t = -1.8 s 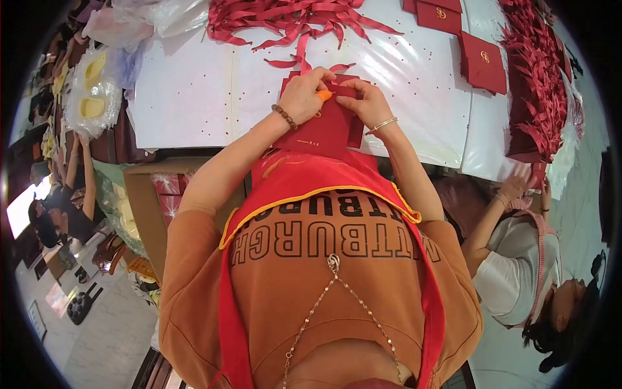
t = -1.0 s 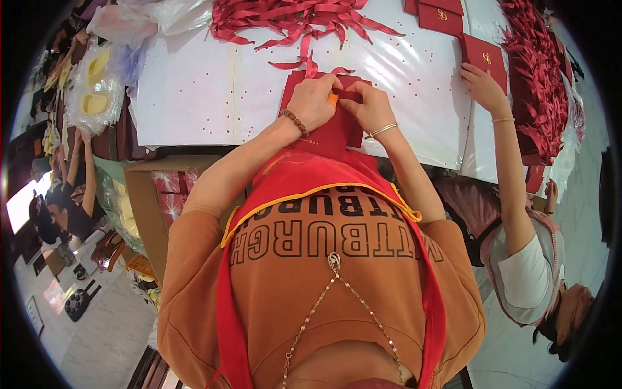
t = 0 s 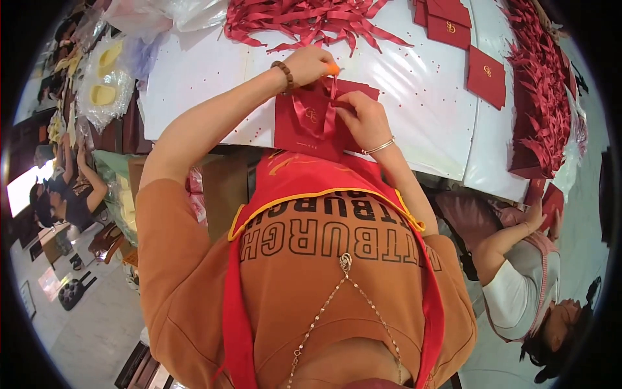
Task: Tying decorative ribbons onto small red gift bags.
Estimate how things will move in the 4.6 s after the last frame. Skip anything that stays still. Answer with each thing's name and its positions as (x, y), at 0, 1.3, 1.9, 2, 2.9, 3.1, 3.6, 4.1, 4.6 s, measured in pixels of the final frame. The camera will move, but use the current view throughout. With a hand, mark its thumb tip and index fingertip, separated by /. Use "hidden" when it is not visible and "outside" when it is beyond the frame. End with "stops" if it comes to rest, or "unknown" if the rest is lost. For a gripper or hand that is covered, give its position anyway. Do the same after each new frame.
small red gift bag: (309, 122) (304, 122) (312, 110) (309, 114) (205, 98) stops
red satin ribbon: (316, 126) (305, 127) (325, 84) (322, 84) hidden hidden hidden hidden hidden
red satin ribbon: hidden hidden hidden hidden (312, 55) (291, 63) (259, 90) (301, 73) (273, 95)
left hand: (335, 71)/(332, 76) (335, 69)/(328, 73) (304, 89)/(305, 79) (299, 92)/(298, 80) (293, 73)/(292, 65) (263, 80)/(264, 72) (258, 68)/(265, 63) (293, 78)/(295, 64) (317, 41)/(325, 29)
right hand: (338, 111)/(340, 99) (331, 115)/(334, 93) (337, 94)/(348, 78) (334, 87)/(345, 74) (335, 99)/(339, 80) (338, 101)/(347, 81) (333, 107)/(344, 87) (327, 109)/(341, 90) (325, 108)/(337, 90)

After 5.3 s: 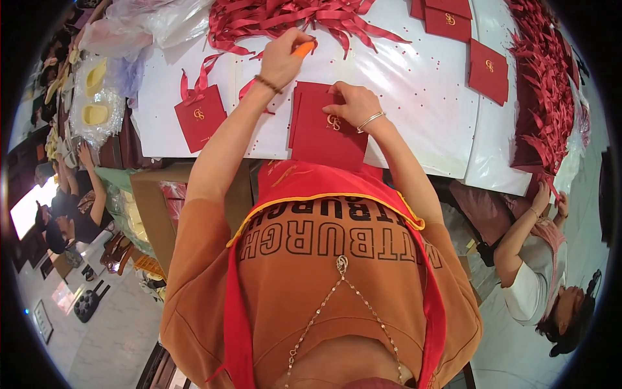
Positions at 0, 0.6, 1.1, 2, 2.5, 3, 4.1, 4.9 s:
red satin ribbon: (247, 91) (251, 99) (254, 97) (258, 100) (298, 115) (286, 117) (276, 107) (308, 117)
left hand: (310, 46)/(309, 42) (313, 103)/(314, 99) (315, 103)/(316, 99) (318, 102)/(320, 88) (312, 95)/(306, 91) (313, 102)/(306, 101) (235, 117)/(240, 106) (317, 85)/(326, 65)
right hand: (326, 111)/(335, 96) (326, 109)/(327, 93) (327, 110)/(325, 94) (327, 111)/(324, 94) (325, 113)/(331, 104) (318, 116)/(321, 106) (321, 105)/(327, 93) (325, 108)/(327, 94)

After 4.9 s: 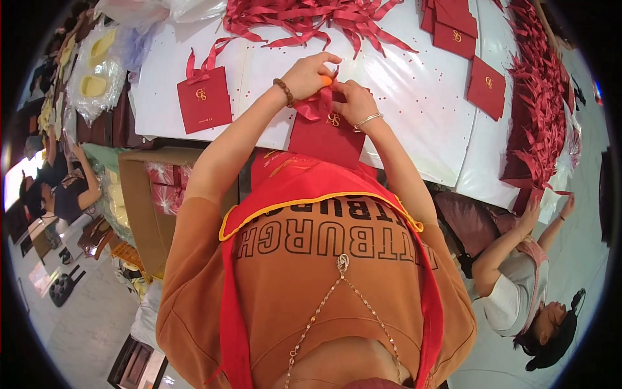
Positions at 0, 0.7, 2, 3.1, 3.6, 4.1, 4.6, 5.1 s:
small red gift bag: (329, 125) (325, 125) (325, 125) (310, 125) (306, 123) (302, 122) (347, 117) (340, 121)
red satin ribbon: (313, 109) (306, 119) (285, 94) (291, 117) (305, 105) (338, 63) (337, 66) (335, 70)
left hand: (326, 78)/(337, 61) (328, 87)/(333, 83) (333, 102)/(339, 90) (330, 95)/(326, 96) (340, 66)/(339, 70) (309, 47)/(325, 49) (308, 82)/(305, 77) (268, 54)/(265, 51)
right hand: (329, 103)/(333, 90) (347, 113)/(352, 93) (346, 111)/(347, 97) (337, 110)/(337, 99) (331, 113)/(335, 99) (344, 121)/(348, 105) (388, 85)/(383, 83) (363, 102)/(373, 92)

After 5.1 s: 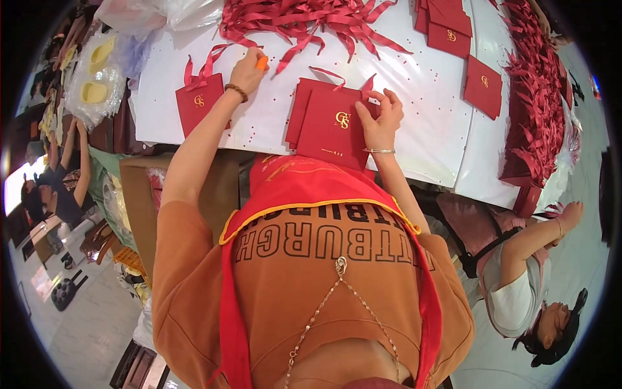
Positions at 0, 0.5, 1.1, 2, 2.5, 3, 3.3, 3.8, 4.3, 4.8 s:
red satin ribbon: (291, 54) (291, 54) (302, 53) (278, 71) (273, 74) (273, 74) (273, 75) (272, 73) (276, 72) (295, 102)
left hand: (266, 60)/(262, 58) (273, 74)/(272, 71) (273, 72)/(276, 68) (315, 101)/(316, 94) (309, 98)/(313, 93) (314, 101)/(316, 97) (314, 101)/(315, 100) (315, 105)/(318, 102) (317, 104)/(315, 94) (320, 87)/(317, 98)
right hand: (358, 106)/(368, 96) (329, 113)/(335, 93) (326, 112)/(334, 94) (329, 106)/(333, 91) (329, 107)/(329, 93) (326, 107)/(326, 92) (326, 108)/(326, 93) (324, 108)/(324, 94) (324, 110)/(327, 95) (322, 111)/(331, 95)

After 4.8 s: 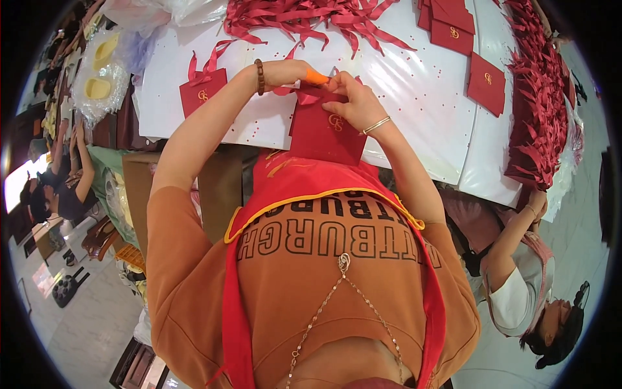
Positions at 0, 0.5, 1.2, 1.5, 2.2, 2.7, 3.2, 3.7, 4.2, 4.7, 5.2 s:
small red gift bag: (329, 125) (327, 127) (326, 122) (326, 122) (322, 124) (317, 122) (317, 127) (313, 127) (314, 127) (314, 126) (306, 126)
red satin ribbon: (297, 95) (295, 103) (301, 109) (300, 111) (302, 109) (304, 115) (305, 121) (306, 128) (303, 125) (299, 122) (296, 120)
left hand: (323, 82)/(319, 93) (314, 94)/(312, 97) (298, 62)/(278, 64) (295, 80)/(287, 81) (317, 82)/(325, 78) (320, 89)/(327, 87) (328, 99)/(329, 96) (328, 104)/(330, 96) (327, 101)/(329, 92) (332, 101)/(332, 95) (321, 94)/(317, 99)
right hand: (324, 105)/(334, 89) (322, 107)/(326, 97) (321, 102)/(325, 92) (320, 102)/(327, 91) (318, 105)/(325, 90) (340, 110)/(347, 92) (339, 108)/(340, 96) (338, 109)/(340, 96) (337, 106)/(338, 93) (338, 105)/(337, 93) (331, 107)/(331, 97)

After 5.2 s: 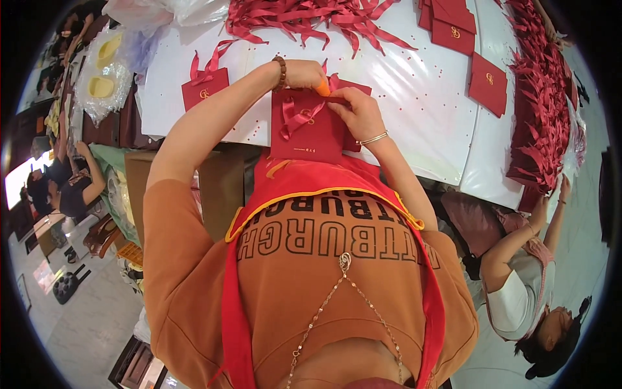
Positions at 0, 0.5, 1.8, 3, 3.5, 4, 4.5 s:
small red gift bag: (307, 124) (307, 122) (311, 104) (204, 97) stops
red satin ribbon: (297, 119) (308, 111) (323, 78) (199, 74) stops
red satin ribbon: hidden hidden hidden (315, 36) (293, 69) (280, 120) (290, 75)
left hand: (323, 93)/(319, 98) (325, 61)/(323, 70) (286, 61)/(282, 52) (295, 44)/(304, 34) (280, 64)/(283, 61) (295, 87)/(300, 84) (310, 98)/(311, 90)
right hand: (332, 106)/(332, 96) (334, 106)/(336, 97) (333, 101)/(340, 83) (328, 103)/(336, 80) (324, 108)/(334, 85) (326, 95)/(332, 81) (324, 95)/(328, 83)

